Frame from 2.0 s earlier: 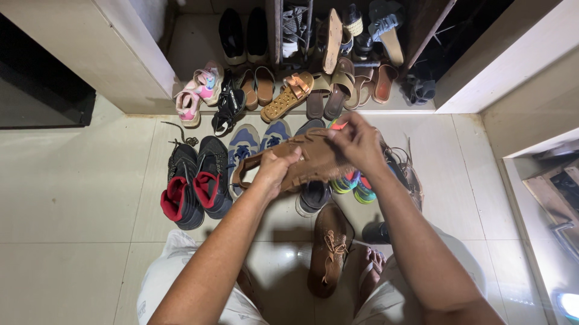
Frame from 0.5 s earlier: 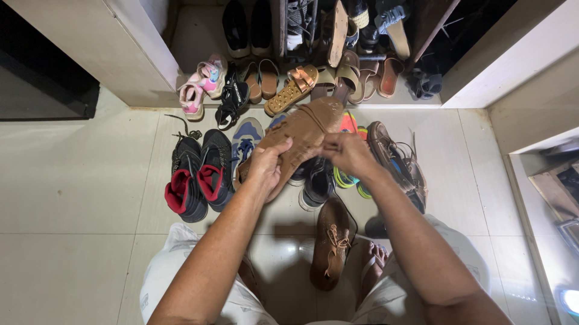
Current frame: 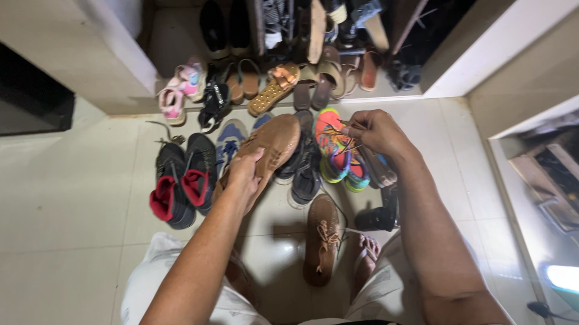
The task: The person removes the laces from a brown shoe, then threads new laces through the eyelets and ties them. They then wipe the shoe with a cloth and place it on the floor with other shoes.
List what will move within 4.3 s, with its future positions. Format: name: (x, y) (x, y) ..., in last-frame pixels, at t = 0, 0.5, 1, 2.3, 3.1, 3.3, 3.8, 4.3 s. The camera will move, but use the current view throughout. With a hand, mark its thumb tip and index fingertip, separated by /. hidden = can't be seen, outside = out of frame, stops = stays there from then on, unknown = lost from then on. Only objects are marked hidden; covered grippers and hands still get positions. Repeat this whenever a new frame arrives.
brown lace-up shoe: (264, 157) (281, 164) (268, 218) (264, 221) (268, 231) stops
brown lace-up shoe: (321, 239) (321, 239) (321, 239) (321, 239) (321, 239) (326, 238) (326, 239) (308, 238)
brown shoelace: (338, 158) (347, 164) (334, 171) (334, 194) (445, 162) (445, 161) (376, 194) (347, 204)
brown shoelace: (327, 237) (327, 237) (327, 237) (327, 237) (327, 237) (331, 238) (328, 239) (309, 240)
left hand: (261, 149)/(259, 148) (262, 162)/(264, 163) (262, 208)/(264, 205) (258, 214)/(259, 211) (320, 241)/(302, 232) (346, 260)/(344, 260) (330, 244)/(325, 246) (303, 240)/(301, 242)
right hand: (345, 133)/(349, 134) (352, 134)/(355, 141) (332, 147)/(338, 152) (350, 189)/(345, 187) (516, 136)/(499, 130) (498, 142)/(485, 138) (404, 180)/(397, 175) (363, 177)/(362, 175)

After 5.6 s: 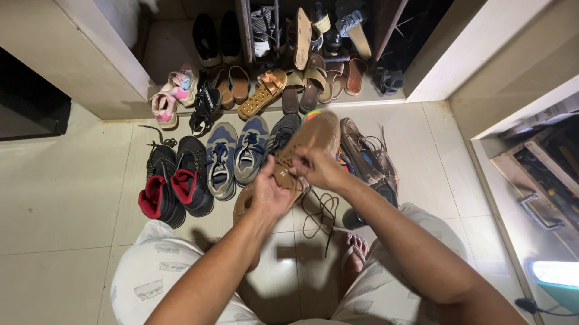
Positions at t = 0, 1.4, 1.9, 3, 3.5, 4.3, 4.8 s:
brown lace-up shoe: (303, 158) (264, 144) (272, 140) (275, 143) (272, 142) (278, 147) (279, 148)
brown shoelace: (291, 164) (266, 143) (281, 139) (272, 139) (277, 136) (279, 148) (279, 146)
left hand: (270, 157)/(291, 158) (272, 162)/(271, 144) (275, 163)/(275, 148) (278, 142)/(273, 144) (272, 142)/(256, 143) (281, 145)/(283, 147) (284, 158)/(282, 149)
right hand: (292, 171)/(294, 162) (311, 139)/(312, 137) (333, 124)/(337, 124) (295, 156)/(296, 157) (322, 130)/(330, 134) (290, 155)/(293, 159) (298, 155)/(303, 166)

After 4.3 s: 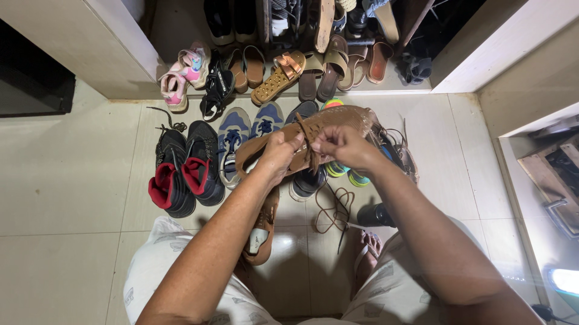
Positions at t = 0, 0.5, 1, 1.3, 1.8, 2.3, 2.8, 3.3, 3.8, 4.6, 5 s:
brown lace-up shoe: (303, 141) (305, 142) (306, 157) (310, 160) (310, 170) (311, 159) (306, 150) (302, 142) (311, 142) (305, 119) (296, 131)
brown shoelace: (309, 144) (311, 145) (312, 154) (320, 155) (326, 158) (316, 152) (316, 150) (316, 137) (314, 142) (305, 122) (305, 130)
left hand: (301, 134)/(302, 136) (304, 148)/(302, 139) (311, 153)/(314, 144) (310, 152)/(310, 146) (303, 161)/(305, 157) (315, 170)/(313, 149) (319, 163)/(310, 141) (308, 150)/(304, 132) (303, 142)/(304, 134) (271, 117)/(294, 119) (279, 121)/(300, 123)
right hand: (312, 147)/(314, 150) (321, 147)/(326, 159) (313, 156)/(311, 150) (326, 138)/(325, 137) (398, 100)/(398, 98) (310, 156)/(317, 149) (324, 134)/(324, 139) (354, 104)/(350, 109) (327, 152)/(327, 138) (307, 146)/(312, 138) (310, 140)/(311, 140)

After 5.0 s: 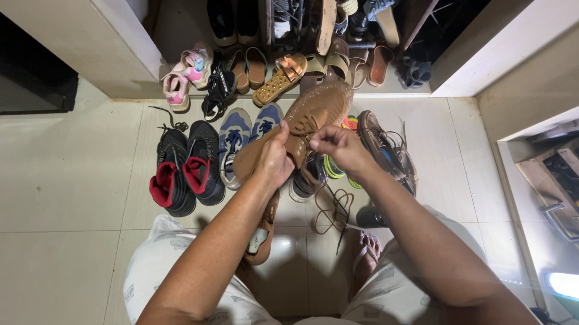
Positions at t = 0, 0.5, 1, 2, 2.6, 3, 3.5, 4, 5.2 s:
brown lace-up shoe: (297, 133) (290, 136) (288, 135) (295, 136) (306, 140) (304, 143) (303, 142) (292, 134) (306, 145)
brown shoelace: (306, 132) (303, 139) (323, 129) (301, 134) (312, 139) (311, 155) (308, 144) (310, 128) (312, 144)
left hand: (280, 122)/(301, 125) (269, 127)/(282, 122) (261, 124)/(275, 122) (282, 123)/(298, 122) (303, 151)/(312, 148) (293, 127)/(310, 131) (282, 127)/(305, 131) (267, 128)/(282, 123) (291, 131)/(309, 136)
right hand: (311, 142)/(311, 142) (351, 134)/(368, 150) (398, 103)/(408, 123) (298, 171)/(299, 171) (310, 152)/(309, 145) (306, 151)/(310, 148) (311, 152)/(317, 157) (378, 107)/(377, 128) (312, 155)/(318, 153)

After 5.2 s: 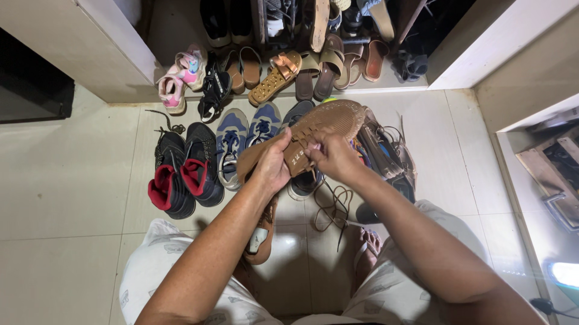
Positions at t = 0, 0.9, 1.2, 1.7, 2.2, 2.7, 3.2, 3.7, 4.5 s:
brown lace-up shoe: (301, 143) (315, 170) (309, 174) (304, 168) (305, 161) (314, 164) (305, 166) stops
brown shoelace: (308, 141) (327, 165) (323, 167) (312, 164) (305, 164) (318, 168) (314, 166) (338, 148) (314, 160)
left hand: (285, 129)/(304, 134) (313, 159)/(315, 164) (300, 147)/(313, 159) (291, 147)/(307, 156) (287, 155)/(302, 152) (290, 163)/(310, 159) (279, 163)/(296, 156) (279, 161)/(294, 153) (280, 158)/(299, 151)
right hand: (307, 152)/(313, 150) (353, 110)/(354, 95) (331, 140)/(333, 134) (312, 162)/(313, 157) (315, 167)/(315, 152) (318, 164)/(319, 164) (337, 173)/(345, 177) (444, 107)/(449, 130) (355, 133)/(352, 128)

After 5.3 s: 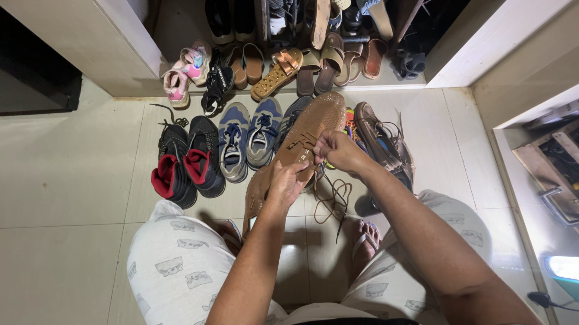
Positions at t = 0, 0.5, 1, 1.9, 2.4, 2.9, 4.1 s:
brown lace-up shoe: (301, 147) (298, 151) (301, 153) (301, 146) (299, 145) (298, 145) (268, 144)
left hand: (308, 162)/(297, 149) (296, 165)/(284, 150) (293, 170)/(284, 152) (299, 158)/(290, 148) (287, 149)/(293, 142) (285, 146)/(295, 138) (246, 151)/(258, 140)
right hand: (314, 147)/(317, 150) (367, 102)/(372, 98) (389, 99)/(396, 99) (316, 152)/(317, 148) (313, 155)/(313, 153) (313, 148)/(313, 142) (438, 82)/(434, 116)

